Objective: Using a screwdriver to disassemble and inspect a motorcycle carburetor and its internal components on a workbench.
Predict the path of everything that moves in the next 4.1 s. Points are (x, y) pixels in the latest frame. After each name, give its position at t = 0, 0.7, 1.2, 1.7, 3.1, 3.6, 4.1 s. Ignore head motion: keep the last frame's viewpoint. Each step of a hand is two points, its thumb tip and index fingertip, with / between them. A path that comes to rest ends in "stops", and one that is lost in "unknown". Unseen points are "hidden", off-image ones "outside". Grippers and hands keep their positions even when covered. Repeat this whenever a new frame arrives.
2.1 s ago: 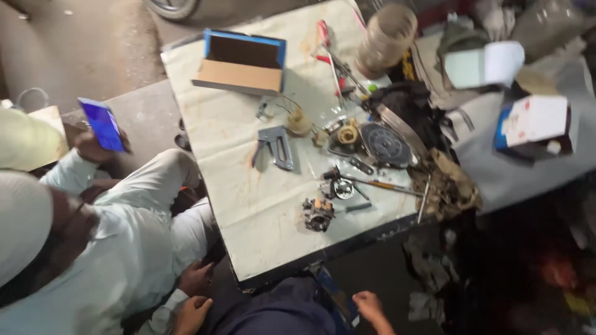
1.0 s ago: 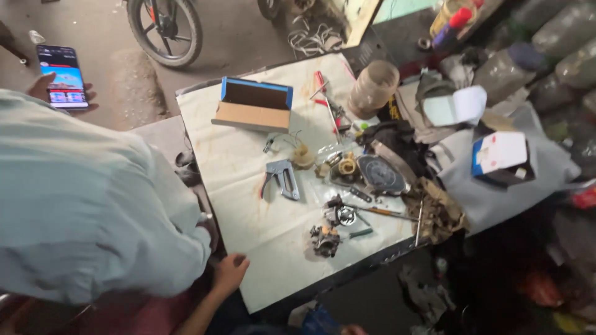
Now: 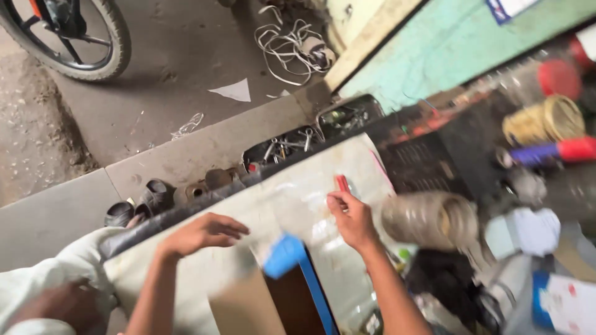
left hand: (233, 237)/(245, 225) (273, 136)/(269, 123) (284, 130)/(281, 119) (296, 146)/(292, 134) unknown
right hand: (328, 203)/(329, 200) (310, 175)/(314, 174) unknown

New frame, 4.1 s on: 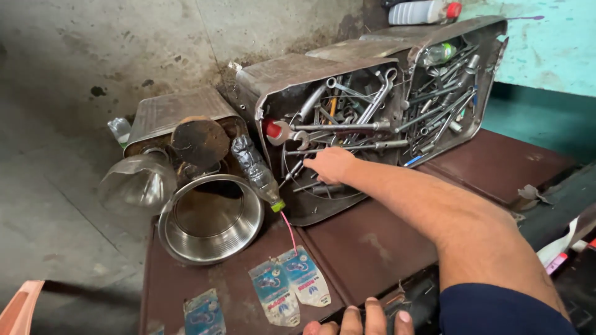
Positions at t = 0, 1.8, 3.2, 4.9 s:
black-handled screwdriver: (322, 189) outside outside outside
right hand: (319, 180)/(314, 165) outside outside outside

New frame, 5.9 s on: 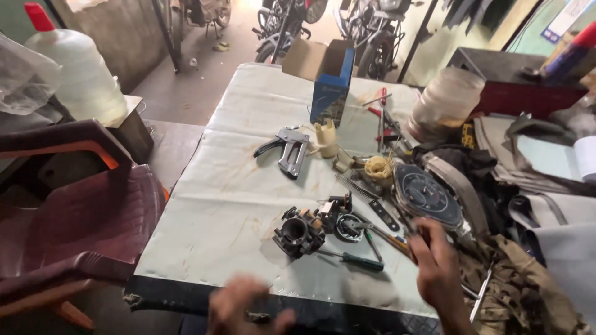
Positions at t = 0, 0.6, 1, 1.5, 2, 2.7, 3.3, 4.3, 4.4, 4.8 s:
black-handled screwdriver: (414, 230) (368, 166) (333, 176) (319, 196) (321, 198) (318, 197) (318, 193) stops
right hand: (411, 238)/(409, 228) (398, 124)/(386, 140) (388, 133)/(362, 166) (349, 156)/(357, 186) (352, 153)/(354, 179) (349, 154)/(354, 184) (348, 151)/(352, 179) stops

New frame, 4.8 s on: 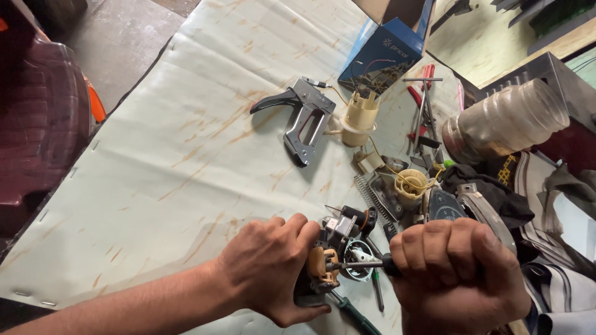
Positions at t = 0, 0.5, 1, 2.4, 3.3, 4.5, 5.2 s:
metal carburetor body with tan float: (318, 268) (318, 267) (319, 267) (316, 272) (318, 267) (296, 299) outside
black-handled screwdriver: (389, 265) (390, 263) (391, 264) (383, 268) (385, 261) outside outside
left hand: (323, 309)/(298, 242) (325, 307)/(297, 241) (325, 308)/(298, 242) (319, 308)/(300, 241) (325, 306)/(299, 241) (301, 331)/(321, 313) outside
right hand: (489, 232)/(469, 279) (489, 228)/(471, 272) (492, 228)/(475, 272) (488, 262)/(466, 283) (487, 229)/(468, 270) outside outside/(392, 332)

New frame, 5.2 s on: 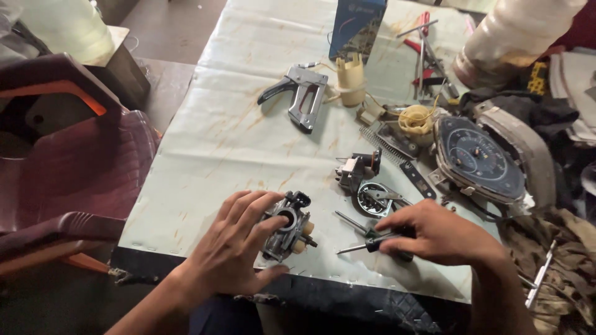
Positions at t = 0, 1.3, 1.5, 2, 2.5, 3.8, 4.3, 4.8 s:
metal carburetor body with tan float: (287, 228) (266, 187) (265, 191) (267, 193) (267, 193) (263, 193) stops
black-handled screwdriver: (377, 244) (339, 233) (335, 230) (335, 232) (335, 231) (327, 224) (329, 217) (329, 233)
left hand: (279, 260)/(284, 215) (258, 214)/(273, 156) (262, 215)/(274, 162) (262, 220)/(274, 162) (263, 219)/(275, 163) (262, 226)/(274, 161) (260, 222)/(273, 162) (258, 222)/(272, 163)
right hand: (380, 245)/(376, 226) (340, 243)/(344, 224) (339, 237)/(341, 221) (338, 239)/(340, 222) (339, 238)/(340, 222) (326, 237)/(317, 213) (327, 229)/(324, 208) (334, 238)/(324, 222)

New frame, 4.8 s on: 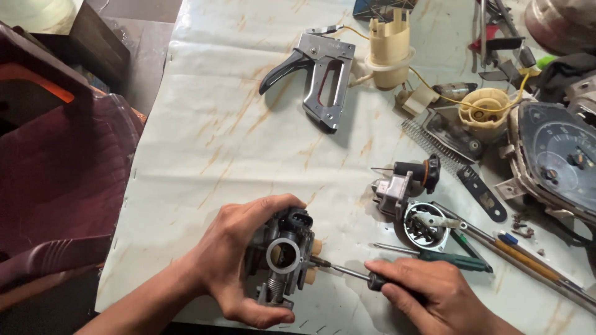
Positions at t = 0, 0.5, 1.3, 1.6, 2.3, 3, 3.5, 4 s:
left hand: (285, 308)/(297, 205) (280, 320)/(295, 210) (281, 317)/(291, 210) (285, 311)/(293, 204) (283, 311)/(290, 206) (284, 308)/(287, 204) (285, 298)/(290, 200) (284, 301)/(290, 200)
right hand: (387, 290)/(371, 265) (405, 281)/(387, 263) (392, 282)/(382, 261) (393, 285)/(393, 261) (395, 279)/(388, 257) stops

